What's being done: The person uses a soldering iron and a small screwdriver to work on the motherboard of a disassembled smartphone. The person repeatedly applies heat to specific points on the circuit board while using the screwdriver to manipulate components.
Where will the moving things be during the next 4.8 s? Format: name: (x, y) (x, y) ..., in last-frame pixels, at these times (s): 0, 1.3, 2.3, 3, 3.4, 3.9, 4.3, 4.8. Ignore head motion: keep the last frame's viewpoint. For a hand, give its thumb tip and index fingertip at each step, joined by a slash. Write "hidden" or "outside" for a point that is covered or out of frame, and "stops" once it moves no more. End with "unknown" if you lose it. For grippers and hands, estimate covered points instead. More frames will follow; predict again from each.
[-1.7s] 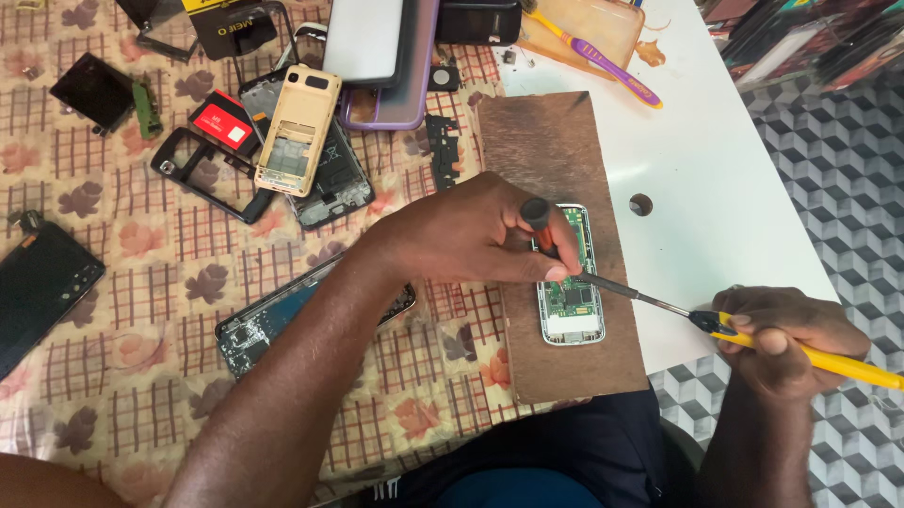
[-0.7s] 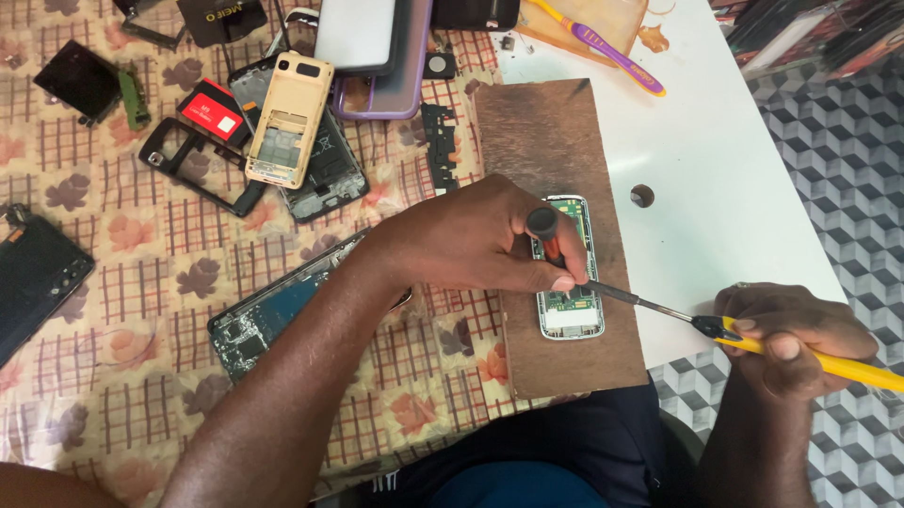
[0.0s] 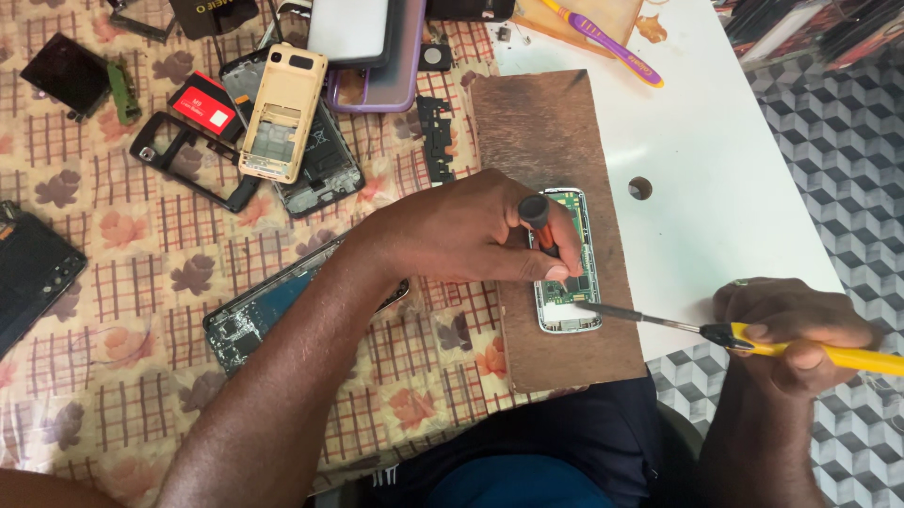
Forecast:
yellow-handled soldering iron: (747, 340) (745, 338) (750, 320) (759, 315) (748, 312) stops
small orange and black screwdriver: (547, 241) (546, 242) (549, 241) (545, 240) (548, 241) (548, 237) (537, 220) (539, 221)
left hand: (566, 278)/(570, 267) (565, 277)/(567, 265) (557, 272)/(540, 267) (570, 277)/(572, 267) (563, 276)/(564, 267) (561, 274)/(562, 265) (555, 252)/(562, 236) (556, 252)/(567, 238)
right hand: (804, 358)/(748, 334) (799, 340)/(756, 332) (805, 328)/(761, 315) (822, 317)/(794, 301) (804, 298)/(762, 298) (794, 284)/(760, 290) (798, 281)/(763, 289) (803, 282)/(769, 290)

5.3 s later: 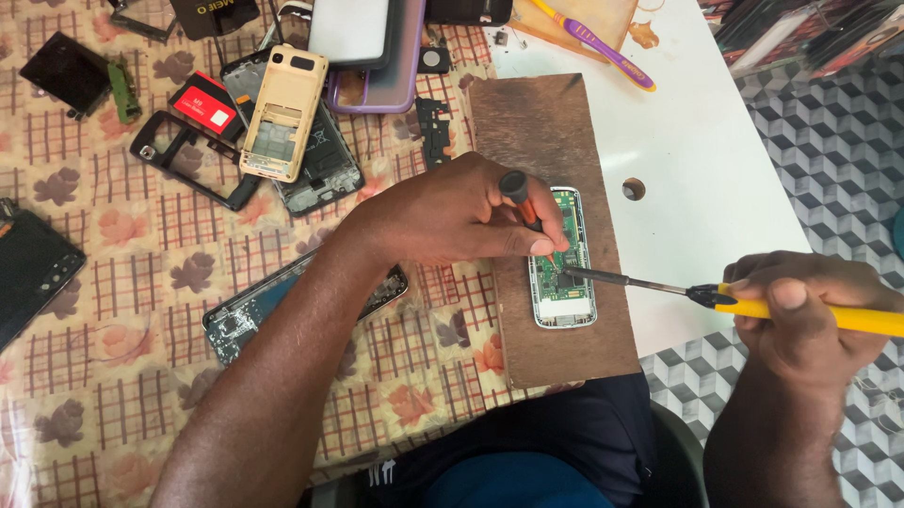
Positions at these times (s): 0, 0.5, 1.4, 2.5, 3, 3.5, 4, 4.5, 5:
yellow-handled soldering iron: (739, 303) (729, 314) (730, 282) (729, 273) (726, 274) (727, 277) (719, 280) (709, 276) (716, 278)
small orange and black screwdriver: (533, 222) (533, 222) (532, 219) (533, 220) (515, 185) stops
left hand: (552, 251)/(560, 238) (553, 255)/(559, 240) (550, 253)/(558, 241) (551, 256)/(560, 242) (533, 210)/(540, 201) stops
right hand: (788, 283)/(752, 288) (774, 297)/(743, 298) (772, 263)/(742, 265) (772, 250)/(739, 263) (767, 250)/(736, 261) (766, 255)/(738, 262) (755, 261)/(727, 262) (733, 249)/(713, 254) (754, 264)/(720, 266)

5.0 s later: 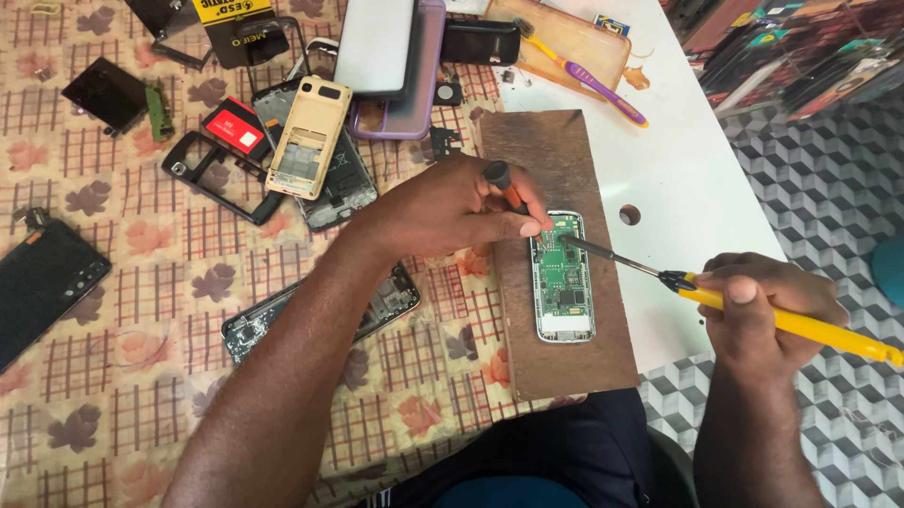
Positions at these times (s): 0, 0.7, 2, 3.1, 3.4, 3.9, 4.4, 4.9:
yellow-handled soldering iron: (710, 295) (716, 300) (721, 306) (730, 308) (727, 305) (733, 318) (731, 320) (736, 326)
right hand: (745, 280)/(715, 284) (762, 286)/(736, 295) (765, 297)/(753, 298) (781, 290)/(747, 304) (778, 289)/(748, 304) (791, 307)/(763, 311) (790, 305)/(755, 313) (799, 316)/(760, 316)

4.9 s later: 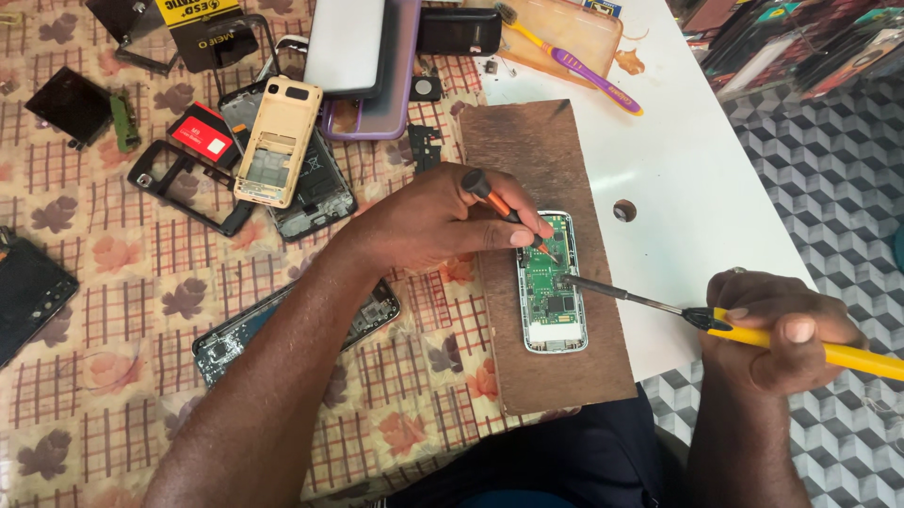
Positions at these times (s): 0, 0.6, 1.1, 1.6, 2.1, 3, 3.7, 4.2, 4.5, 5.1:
yellow-handled soldering iron: (733, 329) (731, 323) (731, 322) (732, 336) (729, 332) (728, 336) (729, 346) (732, 347) (733, 348) (739, 326)
small orange and black screwdriver: (514, 217) (510, 211) (489, 202) (491, 205) (495, 210) (513, 236) (509, 236) stops
left hand: (531, 237)/(537, 228) (529, 237)/(534, 223) (506, 229)/(508, 214) (508, 233)/(510, 215) (512, 238)/(514, 225) (525, 270)/(528, 252) (525, 269)/(528, 251) (520, 266)/(524, 247) stops
right hand: (799, 317)/(757, 317) (790, 306)/(751, 316) (793, 309)/(745, 316) (794, 327)/(745, 326) (788, 323)/(740, 324) (781, 326)/(734, 325) (788, 333)/(739, 335) (797, 335)/(744, 336) (794, 336)/(743, 337) (810, 311)/(767, 322)

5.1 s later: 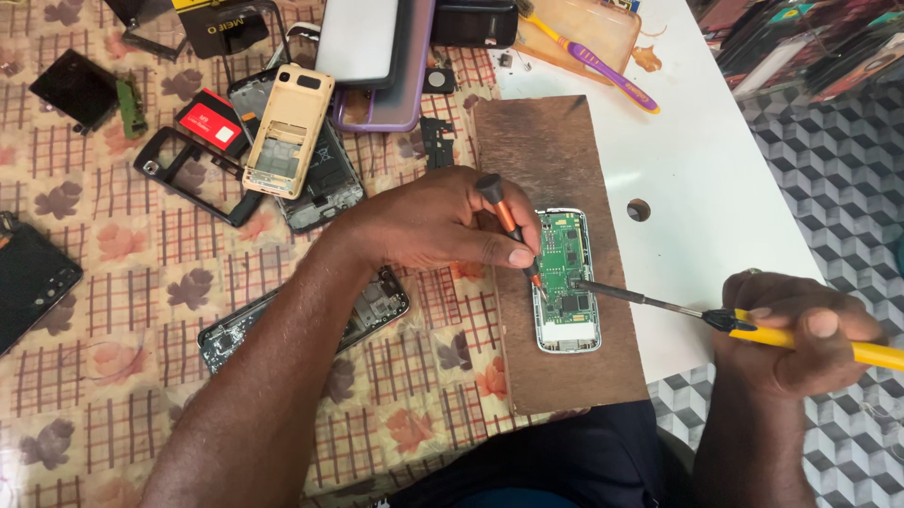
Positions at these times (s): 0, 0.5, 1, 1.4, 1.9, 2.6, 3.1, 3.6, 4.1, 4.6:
small orange and black screwdriver: (514, 233) (514, 233) (511, 218) (509, 217) (502, 195) (508, 206) (510, 207) (518, 213) stops
left hand: (530, 264)/(532, 247) (531, 265)/(534, 246) (524, 243)/(528, 231) (522, 244)/(526, 232) (520, 217)/(522, 207) (523, 231)/(526, 218) (523, 230)/(527, 219) (529, 237)/(535, 221) stops

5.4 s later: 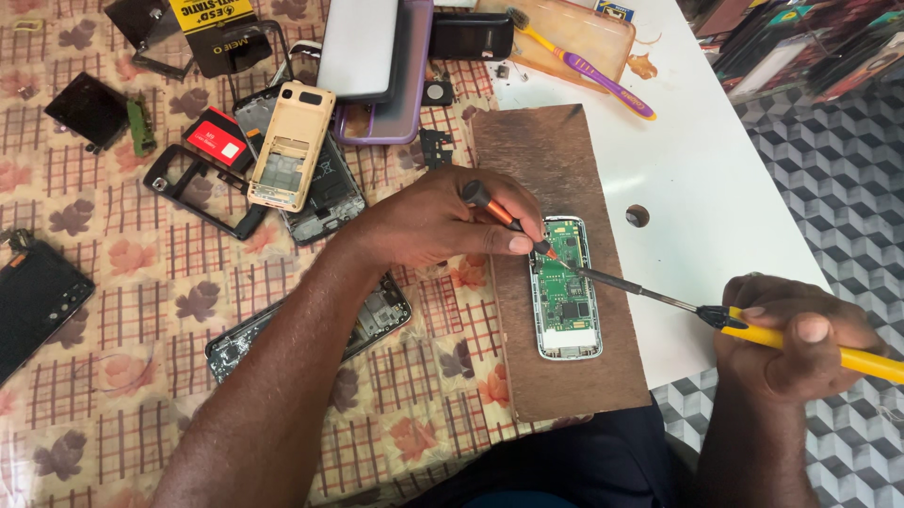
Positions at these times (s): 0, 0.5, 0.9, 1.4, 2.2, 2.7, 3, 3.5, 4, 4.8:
yellow-handled soldering iron: (746, 327) (743, 326) (743, 323) (748, 331) (745, 327) (741, 335) (744, 303) (728, 241) (730, 248) (726, 255)
small orange and black screwdriver: (516, 224) (502, 198) (496, 183) (491, 184) (495, 189) (496, 192) (494, 193) (491, 197) stops
left hand: (528, 250)/(536, 234) (518, 222)/(525, 210) (511, 200)/(514, 192) (510, 197)/(510, 193) (513, 205)/(513, 197) (513, 210)/(512, 202) (513, 210)/(511, 202) (512, 215)/(511, 206) (507, 217)/(508, 207) (500, 224)/(506, 211)
right hand: (814, 318)/(779, 317) (806, 314)/(760, 326) (806, 309)/(769, 318) (811, 323)/(771, 323) (810, 316)/(775, 320) (804, 322)/(766, 325) (809, 291)/(772, 298) (786, 227)/(747, 240) (783, 237)/(744, 252) (778, 241)/(732, 247)

